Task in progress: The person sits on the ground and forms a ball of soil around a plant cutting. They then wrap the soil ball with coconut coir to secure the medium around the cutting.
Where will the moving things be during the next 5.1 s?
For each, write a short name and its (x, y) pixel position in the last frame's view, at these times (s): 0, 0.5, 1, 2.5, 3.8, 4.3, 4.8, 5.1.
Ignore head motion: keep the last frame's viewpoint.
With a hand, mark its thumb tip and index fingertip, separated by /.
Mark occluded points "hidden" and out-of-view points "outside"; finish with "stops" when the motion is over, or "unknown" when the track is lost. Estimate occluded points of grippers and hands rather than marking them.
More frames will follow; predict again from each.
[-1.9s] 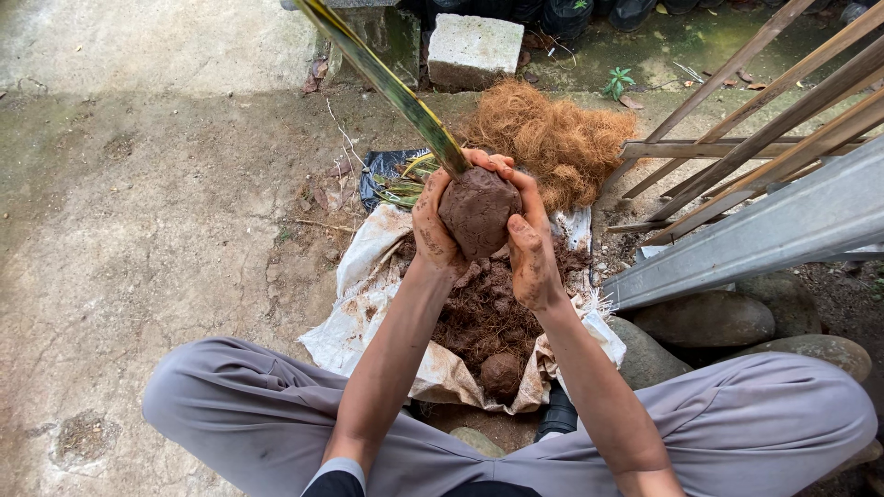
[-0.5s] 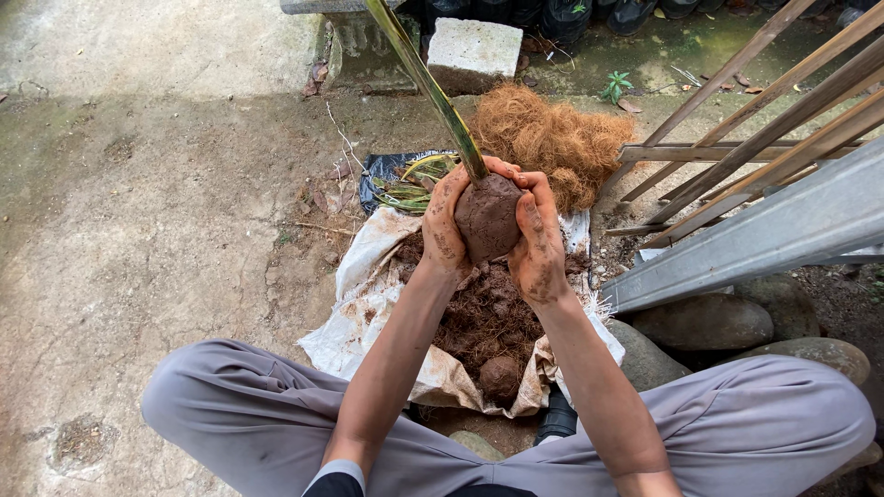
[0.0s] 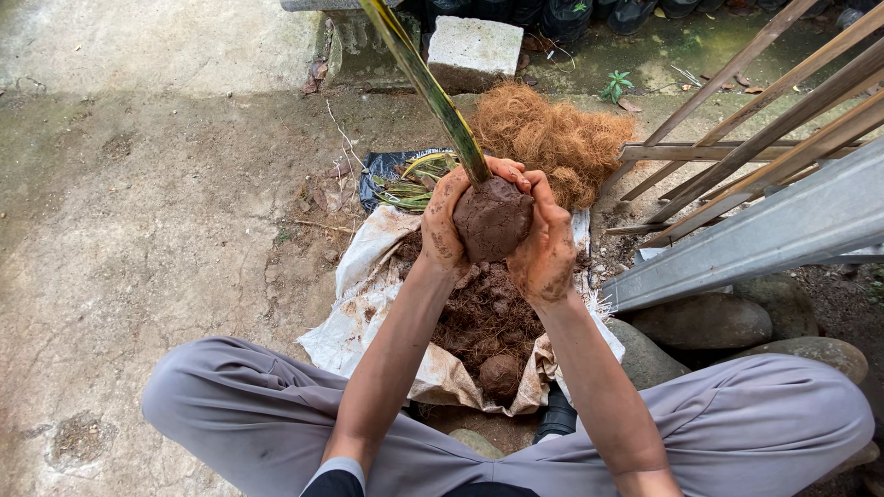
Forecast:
soil ball with snake plant cutting: (492, 217) (487, 219) (473, 208) (490, 209) (478, 205) (469, 200) (474, 203) (475, 206)
left hand: (466, 171)/(504, 177) (460, 168)/(499, 178) (446, 158)/(480, 163) (463, 159)/(500, 169) (446, 158)/(483, 162) (436, 155)/(472, 155) (439, 159)/(477, 162) (440, 159)/(481, 162)
right hand: (549, 195)/(517, 181) (532, 201)/(518, 182) (521, 195)/(518, 179) (529, 212)/(532, 205) (508, 220)/(512, 199) (496, 217)/(503, 187) (496, 222)/(504, 192) (500, 224)/(510, 202)

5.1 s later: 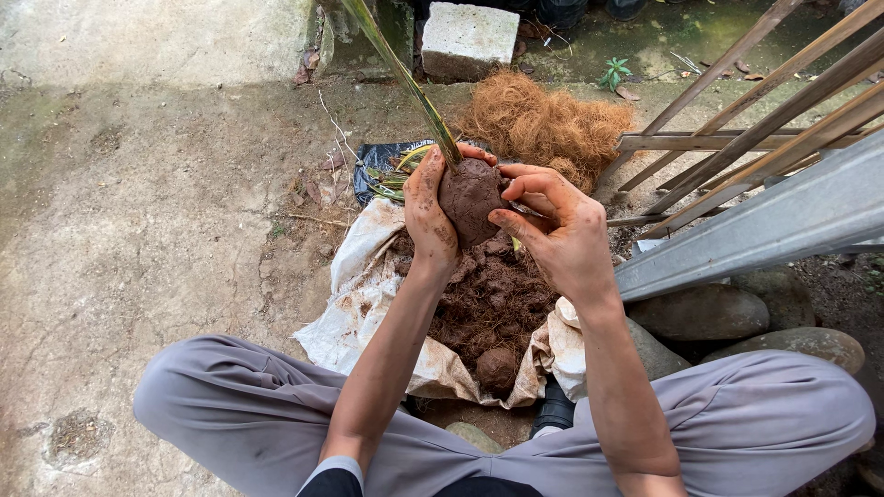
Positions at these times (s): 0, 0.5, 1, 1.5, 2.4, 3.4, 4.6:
soil ball with snake plant cutting: (470, 199) (462, 195) (464, 194) (463, 192) (514, 213) (518, 218) (483, 201)
left hand: (433, 151)/(475, 154) (425, 148)/(460, 146) (428, 148)/(467, 146) (428, 145)/(469, 144) (493, 173)/(515, 173) (501, 172)/(532, 183) (443, 161)/(482, 167)
right hand: (495, 217)/(504, 195) (501, 215)/(505, 194) (517, 203)/(521, 163) (543, 189)/(536, 179) (577, 165)/(495, 176) (573, 165)/(519, 171) (514, 175)/(487, 166)

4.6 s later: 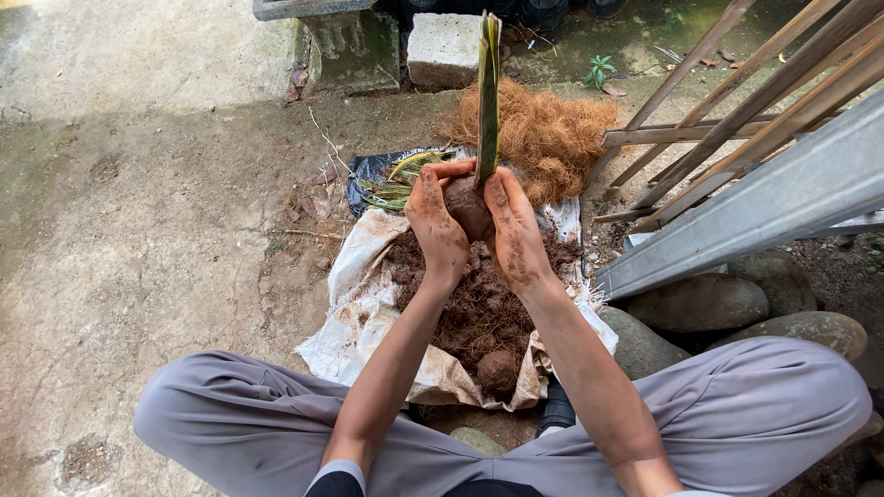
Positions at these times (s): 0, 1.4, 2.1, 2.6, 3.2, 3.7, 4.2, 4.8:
soil ball with snake plant cutting: (470, 206) (486, 203) (477, 198) (483, 204) (488, 204) (461, 201) (458, 199) (498, 192)
left hand: (427, 169)/(467, 172) (436, 181)/(475, 170) (445, 166)/(472, 166) (439, 171)/(479, 175) (456, 180)/(485, 167) (409, 162)/(457, 165) (397, 163)/(437, 171) (478, 169)/(488, 148)
right hand: (498, 178)/(472, 171) (480, 191)/(493, 171) (496, 192)/(491, 158) (473, 197)/(501, 162) (496, 189)/(507, 158) (497, 198)/(477, 154) (431, 235)/(473, 156) (504, 187)/(513, 151)

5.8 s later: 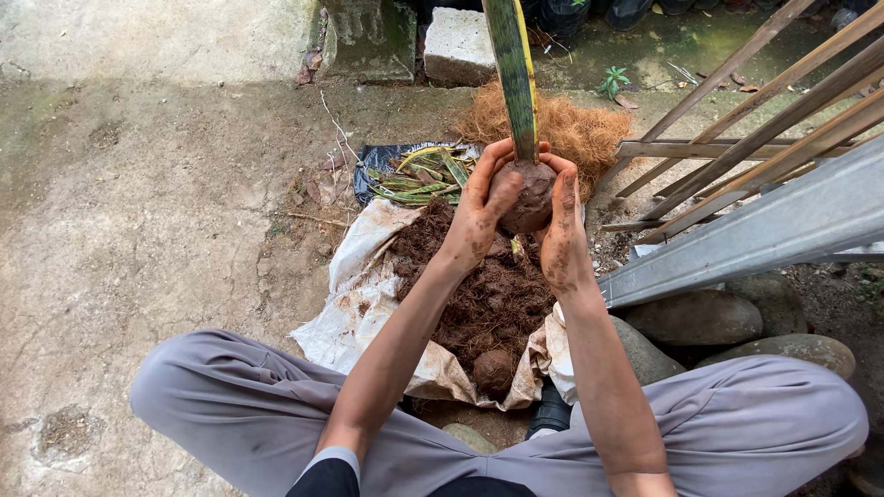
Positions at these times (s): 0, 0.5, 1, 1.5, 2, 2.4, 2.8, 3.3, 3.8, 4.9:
soil ball with snake plant cutting: (525, 195) (530, 193) (536, 190) (509, 194) (519, 197) (521, 198) (502, 181) (531, 192) (514, 195) (513, 195)
left hand: (525, 189)/(526, 143) (505, 168)/(529, 152) (511, 166)/(524, 136) (471, 160)/(502, 146) (493, 165)/(506, 144) (523, 184)/(511, 154) (466, 158)/(489, 140) (512, 171)/(515, 148) (499, 168)/(501, 156) (532, 191)/(508, 158)
right hand: (572, 173)/(536, 154) (584, 169)/(559, 139) (532, 184)/(541, 147) (551, 178)/(522, 166) (588, 180)/(529, 157) (601, 178)/(555, 138) (491, 234)/(524, 146) (522, 212)/(541, 161) (535, 190)/(519, 162) (542, 189)/(521, 164)

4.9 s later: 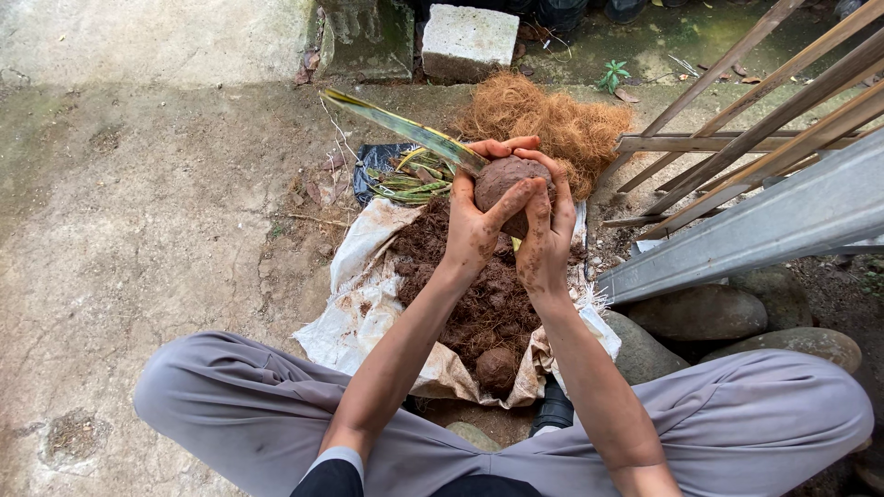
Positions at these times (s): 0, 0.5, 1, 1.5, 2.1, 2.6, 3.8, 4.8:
soil ball with snake plant cutting: (512, 193) (519, 196) (512, 198) (525, 217) (547, 224) (541, 228) (510, 226) (551, 224)
left hand: (531, 188)/(506, 155) (504, 173)/(513, 155) (516, 187)/(498, 151) (510, 178)/(513, 145) (541, 209)/(550, 160) (538, 211)/(497, 130) (474, 179)/(498, 177) (531, 186)/(558, 164)
right hand: (541, 186)/(520, 161) (568, 194)/(528, 162) (526, 195)/(519, 160) (585, 220)/(532, 173) (623, 169)/(575, 188) (636, 192)/(530, 198) (566, 248)/(517, 180) (649, 211)/(561, 191)

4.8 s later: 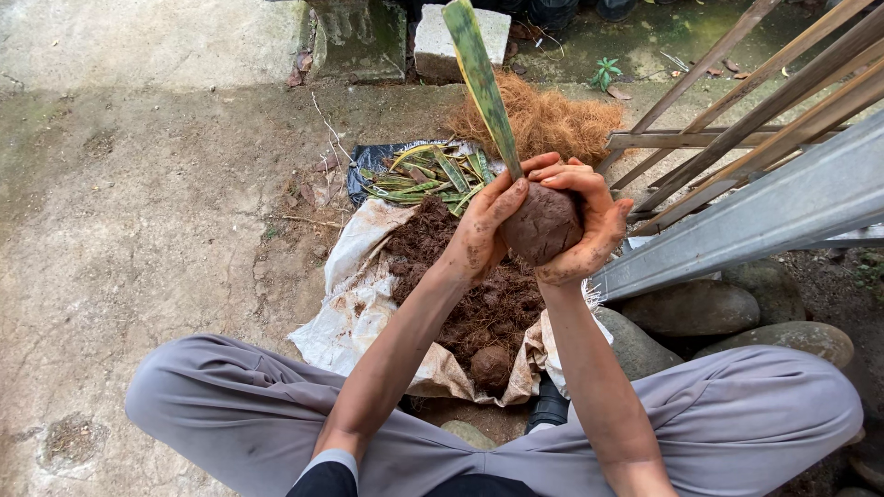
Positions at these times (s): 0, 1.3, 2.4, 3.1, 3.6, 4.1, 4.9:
soil ball with snake plant cutting: (540, 222) (527, 234) (489, 203) (499, 210) (485, 204) (523, 213) (493, 178)
left hand: (519, 184)/(547, 162) (493, 176)/(533, 174) (463, 161)/(488, 153) (483, 179)/(510, 150) (448, 154)/(497, 161) (488, 177)/(513, 167) (432, 158)/(484, 154)
right hand: (635, 208)/(550, 189) (584, 227)/(523, 187) (520, 183)/(488, 157) (543, 165)/(494, 167) (502, 216)/(492, 145) (591, 186)/(520, 170) (461, 222)/(530, 134)

